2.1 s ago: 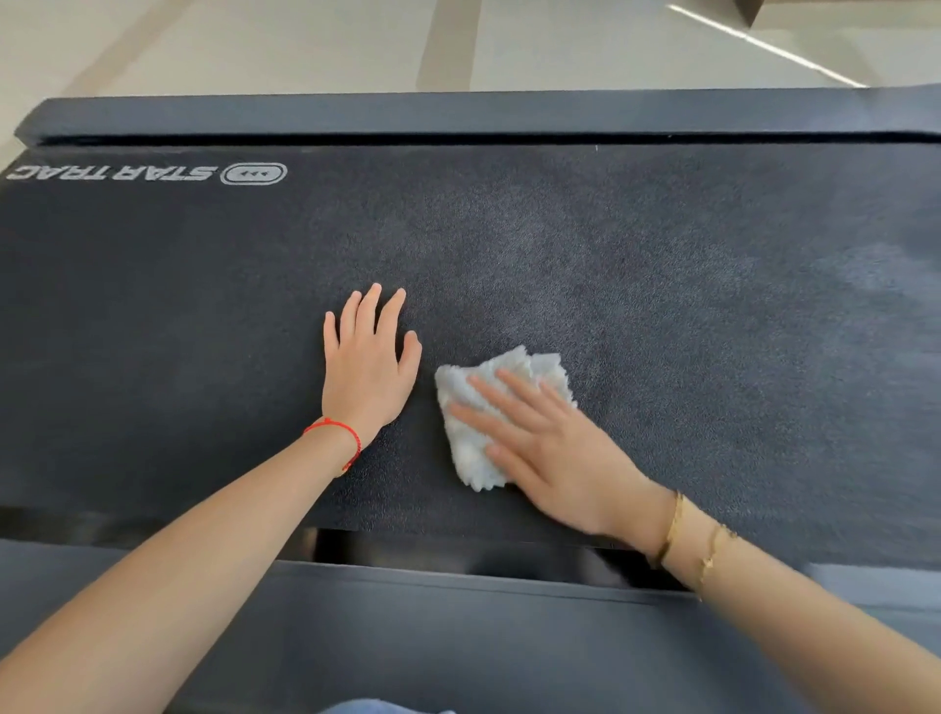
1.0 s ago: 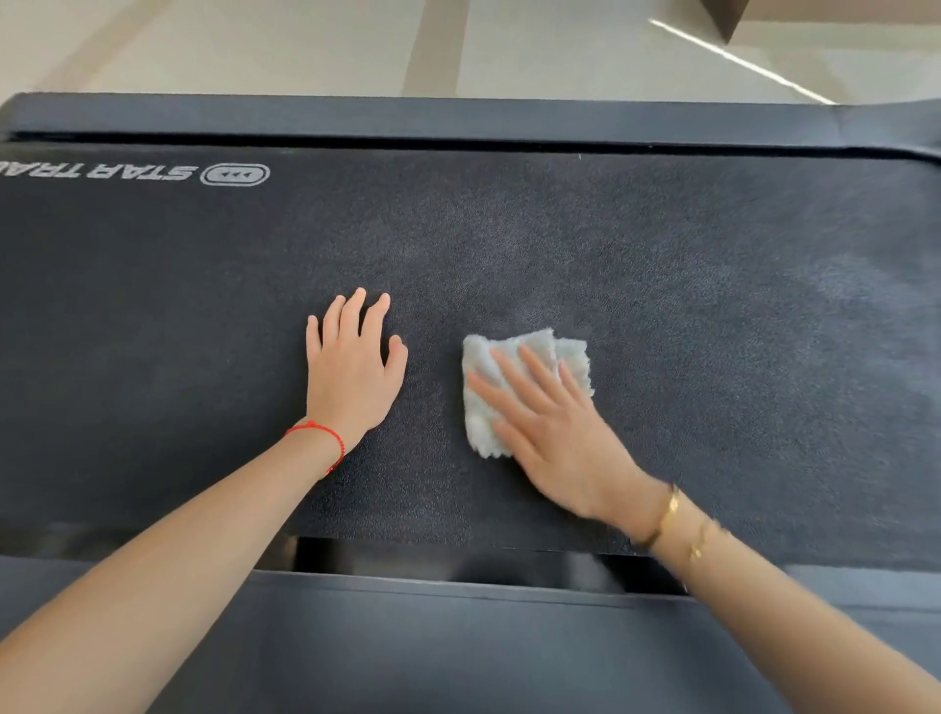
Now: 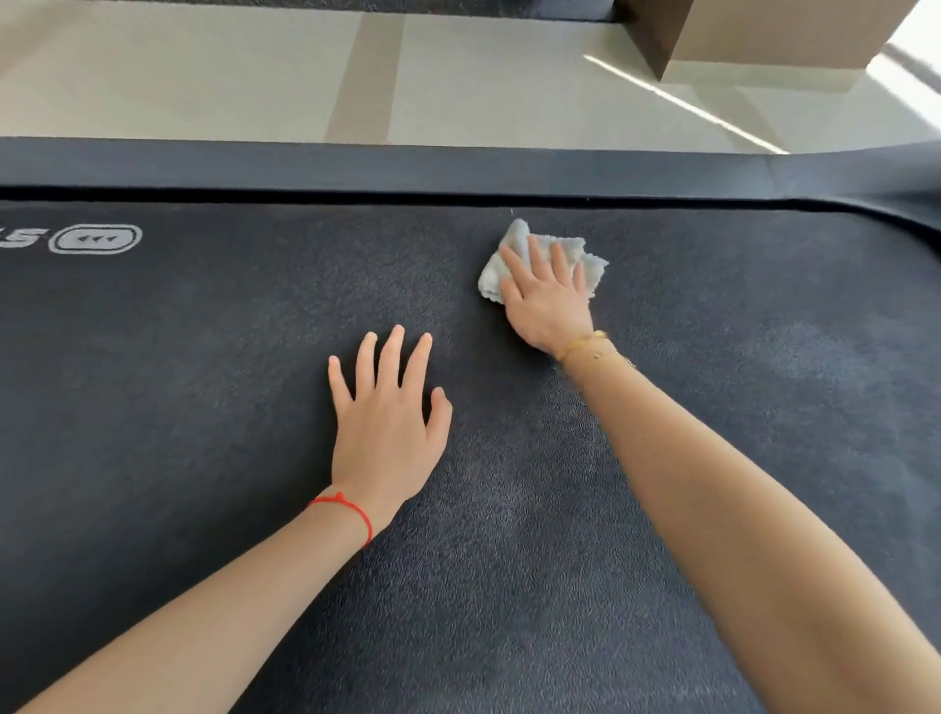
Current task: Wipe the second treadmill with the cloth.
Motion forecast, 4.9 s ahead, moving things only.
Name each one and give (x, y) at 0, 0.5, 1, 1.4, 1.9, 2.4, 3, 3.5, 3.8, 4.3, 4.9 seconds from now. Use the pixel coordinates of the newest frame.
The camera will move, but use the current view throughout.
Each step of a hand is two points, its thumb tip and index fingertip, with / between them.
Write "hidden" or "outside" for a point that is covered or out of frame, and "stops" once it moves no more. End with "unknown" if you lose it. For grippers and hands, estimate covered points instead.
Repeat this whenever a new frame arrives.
light gray cleaning cloth: (541, 268) (573, 232) (559, 262) (542, 385) (523, 494) (512, 559) (559, 527) (623, 496) (570, 674) (697, 435) (712, 423)
left hand: (433, 390)/(420, 338) (436, 390)/(422, 338) (435, 389)/(422, 338) (433, 392)/(420, 342) (419, 423)/(415, 369) (418, 428)/(414, 376) (420, 429)/(413, 376) (421, 429)/(415, 377) (448, 434)/(449, 376) (527, 410)/(506, 353) (536, 416)/(509, 363)
right hand: (509, 276)/(505, 247) (545, 239)/(540, 211) (539, 274)/(525, 241) (519, 409)/(496, 361) (492, 524)/(468, 461) (486, 593)/(455, 525) (519, 554)/(502, 482) (580, 514)/(572, 448) outside/(508, 630) (661, 458)/(641, 401) (679, 453)/(653, 394)

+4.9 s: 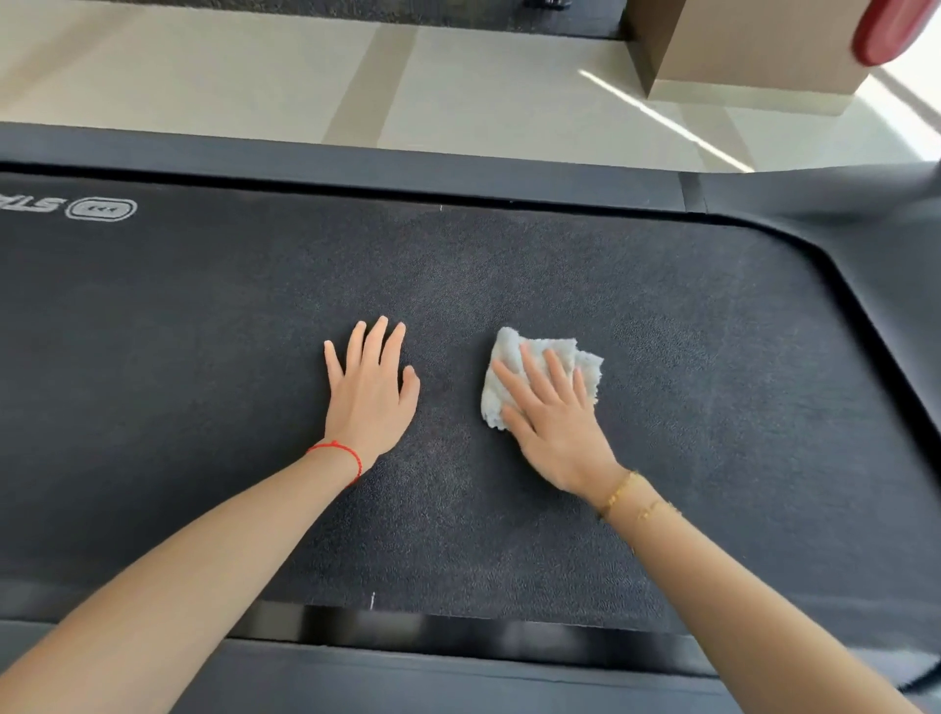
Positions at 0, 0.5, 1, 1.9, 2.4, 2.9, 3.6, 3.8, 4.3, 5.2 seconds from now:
light gray cleaning cloth: (540, 381) (521, 315) (533, 245) (513, 221) (547, 285) (565, 369) (568, 441) (525, 516) (590, 447) (570, 550)
left hand: (407, 367)/(396, 325) (408, 369)/(400, 324) (408, 370)/(403, 326) (408, 366)/(404, 327) (408, 369)/(404, 328) (407, 369)/(403, 330) (409, 386)/(402, 345) (408, 389)/(401, 347) (409, 388)/(402, 348) (417, 394)/(415, 353)
right hand: (509, 402)/(499, 356) (489, 327)/(484, 294) (505, 254)/(503, 229) (493, 226)/(487, 207) (524, 292)/(516, 270) (543, 382)/(534, 345) (544, 454)/(534, 409) (502, 547)/(481, 491) (557, 465)/(548, 417) (547, 578)/(526, 518)

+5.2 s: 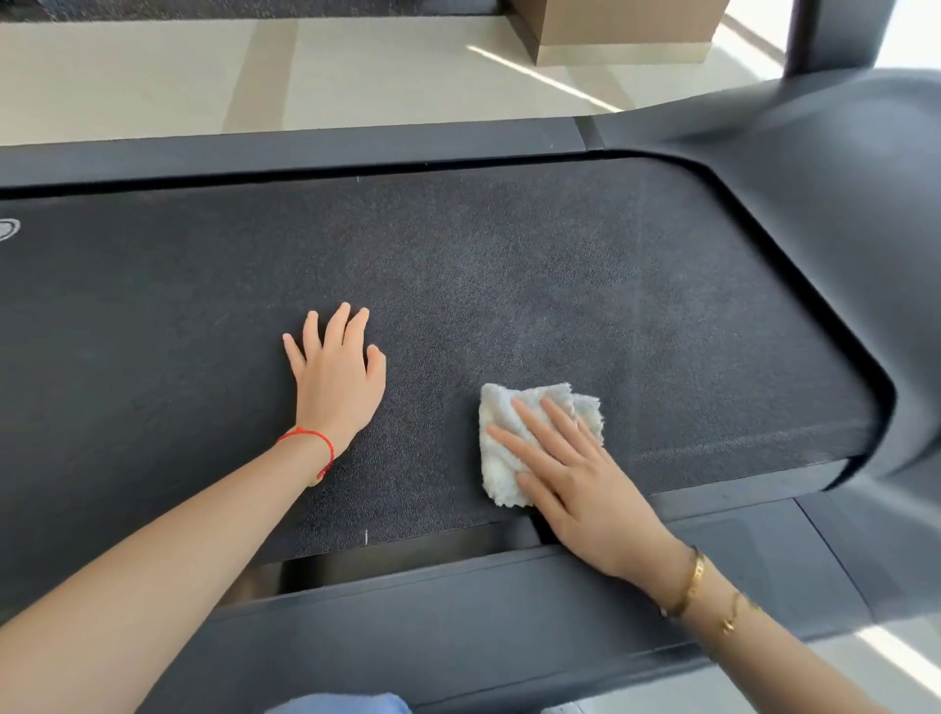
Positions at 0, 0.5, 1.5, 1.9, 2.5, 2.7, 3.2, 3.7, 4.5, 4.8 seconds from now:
light gray cleaning cloth: (538, 442) (570, 430) (609, 238) (561, 252) (497, 193) (549, 174) (565, 230) (624, 269) (673, 310) (693, 302)
left hand: (369, 346)/(359, 310) (482, 323)/(473, 280) (510, 321)/(489, 285) (510, 322)/(489, 285) (515, 317)/(489, 285) (514, 319)/(489, 287) (514, 320)/(490, 288) (510, 321)/(491, 285) (565, 321)/(550, 284) (595, 306)/(585, 268)
right hand: (523, 471)/(495, 426) (551, 458)/(528, 407) (587, 262)/(577, 228) (546, 280)/(526, 246) (481, 210)/(465, 187) (534, 185)/(526, 160) (555, 249)/(533, 223) (609, 289)/(590, 260) (656, 330)/(640, 292) (670, 323)/(654, 286)

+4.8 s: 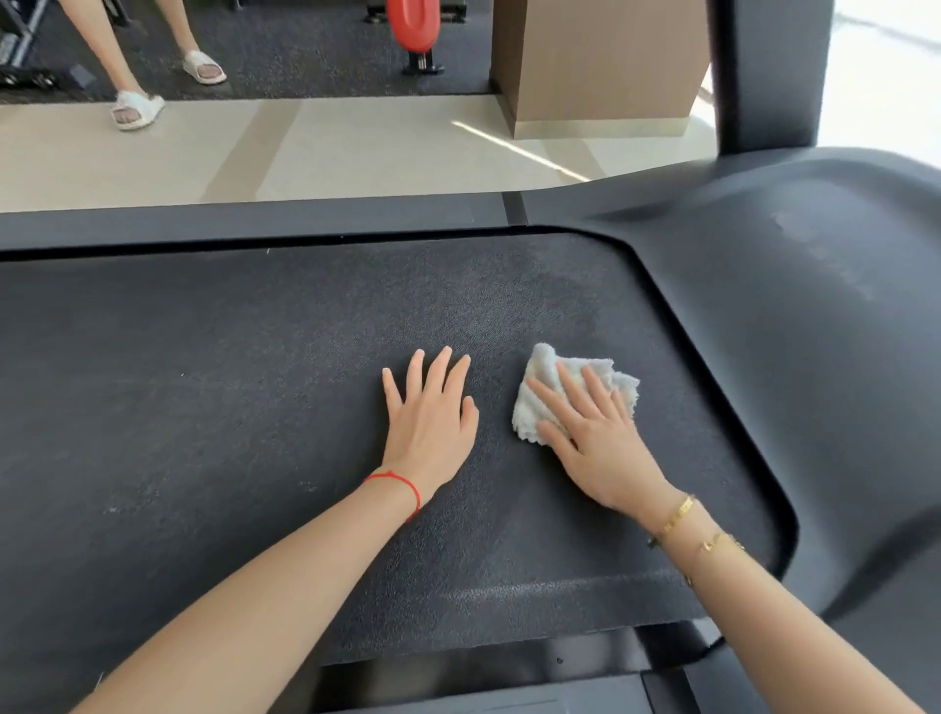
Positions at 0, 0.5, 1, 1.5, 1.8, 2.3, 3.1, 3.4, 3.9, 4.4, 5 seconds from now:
light gray cleaning cloth: (573, 397) (596, 273) (592, 256) (617, 321) (572, 440) (517, 550) (637, 550) (651, 528) (629, 458) (639, 375) (512, 282)
left hand: (465, 396)/(461, 353) (490, 375)/(484, 335) (492, 374)/(485, 339) (482, 383)/(479, 343) (463, 417)/(463, 373) (446, 457)/(450, 409) (446, 459)/(449, 410) (446, 459)/(449, 411) (447, 461)/(449, 414) (447, 460)/(446, 410) (447, 454)/(445, 404)
right hand: (544, 420)/(534, 376) (573, 282)/(575, 258) (571, 266)/(569, 244) (592, 337)/(587, 310) (553, 463)/(529, 421) (493, 584)/(468, 525) (610, 569)/(597, 506) (605, 546)/(597, 483) (585, 477)/(583, 424) (610, 392)/(608, 353) (490, 297)/(483, 271)

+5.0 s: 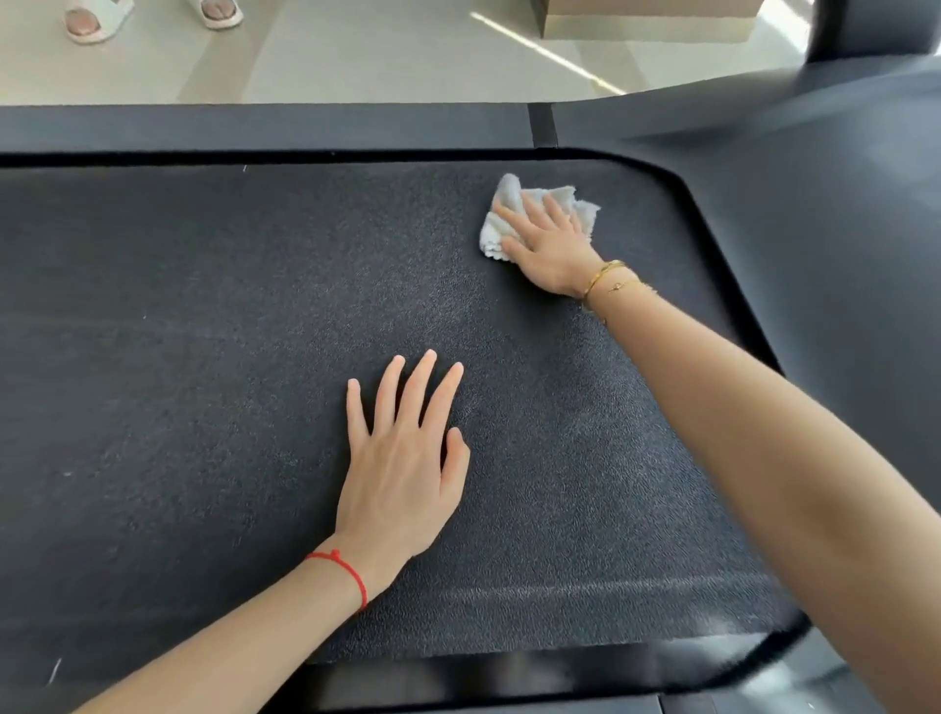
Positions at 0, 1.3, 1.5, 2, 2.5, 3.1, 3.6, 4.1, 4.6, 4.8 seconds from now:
light gray cleaning cloth: (537, 221) (577, 494) (566, 475) (381, 368) (150, 474) (172, 533) (205, 486) (4, 507) outside outside
left hand: (451, 430)/(451, 369) (437, 432)/(442, 376) (361, 469)/(367, 403) (69, 484)/(73, 417) outside outside outside outside outside outside
right hand: (510, 238)/(503, 205) (542, 541)/(518, 473) (538, 517)/(515, 450) (342, 398)/(332, 349) (111, 515)/(107, 451) (122, 555)/(147, 482) (167, 507)/(188, 442) outside outside outside

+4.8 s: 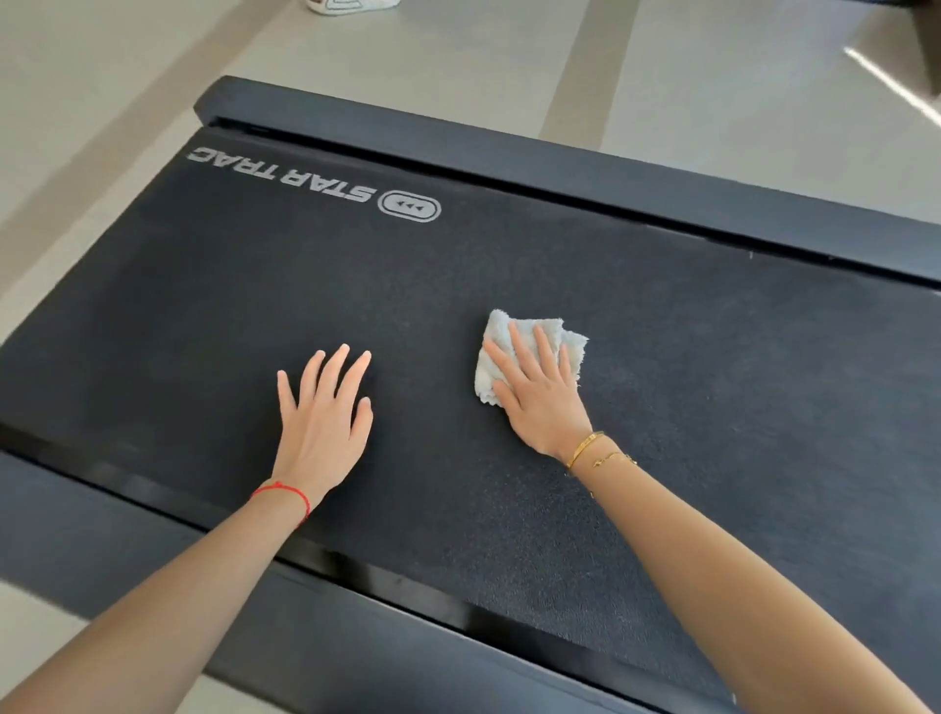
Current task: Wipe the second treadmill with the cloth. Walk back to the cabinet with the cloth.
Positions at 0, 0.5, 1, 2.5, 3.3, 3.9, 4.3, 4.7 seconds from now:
light gray cleaning cloth: (528, 358) (443, 358) (541, 458) (164, 394) (182, 390) outside hidden hidden
left hand: (359, 403)/(357, 358) (254, 392)/(257, 350) (224, 411)/(232, 370) (93, 403)/(92, 363) (61, 406)/(76, 374) outside unknown
right hand: (500, 381)/(492, 341) (416, 376)/(410, 336) (506, 461)/(525, 419) (158, 398)/(164, 348) (204, 397)/(208, 377) outside unknown

